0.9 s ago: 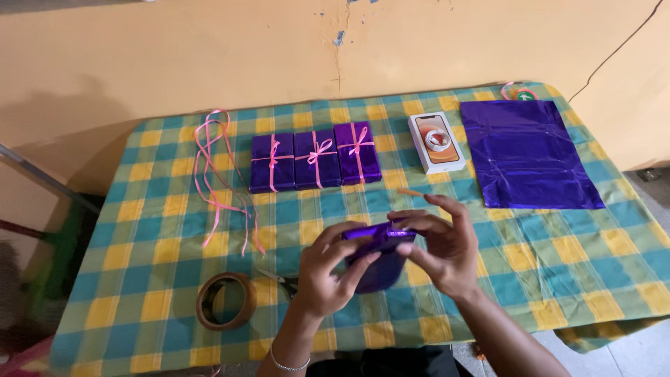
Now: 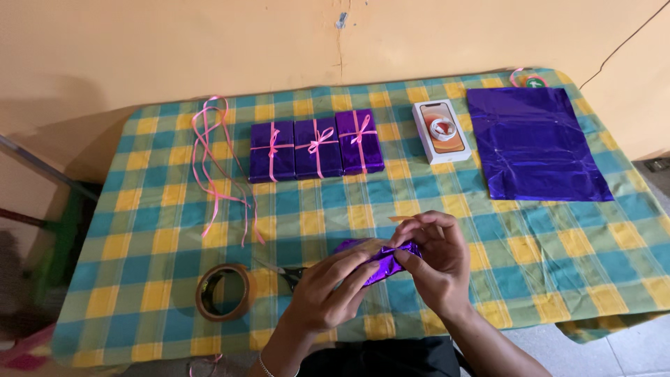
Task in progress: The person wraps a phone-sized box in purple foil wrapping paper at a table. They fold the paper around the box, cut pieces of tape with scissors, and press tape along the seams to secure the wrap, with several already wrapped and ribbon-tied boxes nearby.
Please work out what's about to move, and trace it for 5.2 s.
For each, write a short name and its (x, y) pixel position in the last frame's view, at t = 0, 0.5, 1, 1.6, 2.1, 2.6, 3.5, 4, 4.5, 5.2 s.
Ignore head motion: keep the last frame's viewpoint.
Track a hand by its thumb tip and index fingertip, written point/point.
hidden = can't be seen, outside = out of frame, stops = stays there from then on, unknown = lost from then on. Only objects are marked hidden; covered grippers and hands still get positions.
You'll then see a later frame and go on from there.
box in purple foil without ribbon: (377, 262) (373, 269) (374, 276) (382, 283) (386, 289) (386, 287) (382, 275) (384, 275) (383, 272) (374, 251)
short strip of brown tape: (401, 219) (407, 279) (396, 276) (400, 297) (402, 317) (395, 310) (393, 317) (392, 319) (392, 319) hidden
left hand: (370, 276)/(372, 265) (372, 287)/(379, 272) (373, 292)/(384, 281) (394, 324)/(402, 308) (397, 341)/(398, 328) (394, 335)/(392, 324) (351, 289)/(337, 263) (375, 247)/(347, 213) (377, 230)/(370, 229) (366, 273)/(359, 252)
right hand: (398, 255)/(419, 219) (418, 271)/(420, 262) (400, 276)/(398, 269) (397, 289)/(392, 280) (394, 311)/(391, 302) (432, 325)/(396, 297) (410, 330)/(391, 318) (405, 247)/(408, 207) (378, 236)/(375, 220) (396, 267)/(385, 249)

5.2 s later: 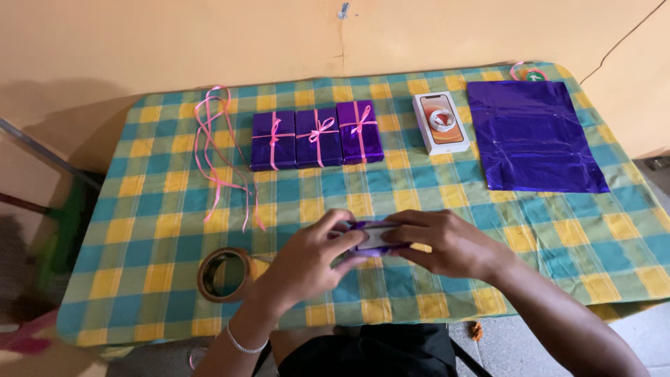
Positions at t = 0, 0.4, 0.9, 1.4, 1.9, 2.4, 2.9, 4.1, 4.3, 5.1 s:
box in purple foil without ribbon: (373, 241) (372, 237) (377, 235) (379, 236) (377, 248) (378, 247) (377, 249) (382, 252) (380, 251) (373, 244)
left hand: (365, 263)/(358, 242) (358, 247)/(356, 234) (367, 243)/(335, 216) (366, 252)/(359, 241) (371, 266)/(369, 255) (369, 261)/(349, 250) (364, 248)/(348, 239) (368, 251)/(358, 250) (364, 249)/(356, 248) (373, 245)/(377, 223)
right hand: (395, 256)/(384, 239) (395, 238)/(382, 226) (398, 241)/(395, 208) (393, 247)/(402, 231) (395, 265)/(395, 257) (395, 256)/(393, 252) (394, 246)/(402, 220) (404, 242)/(400, 238) (401, 254)/(398, 242) (394, 244)/(388, 222)

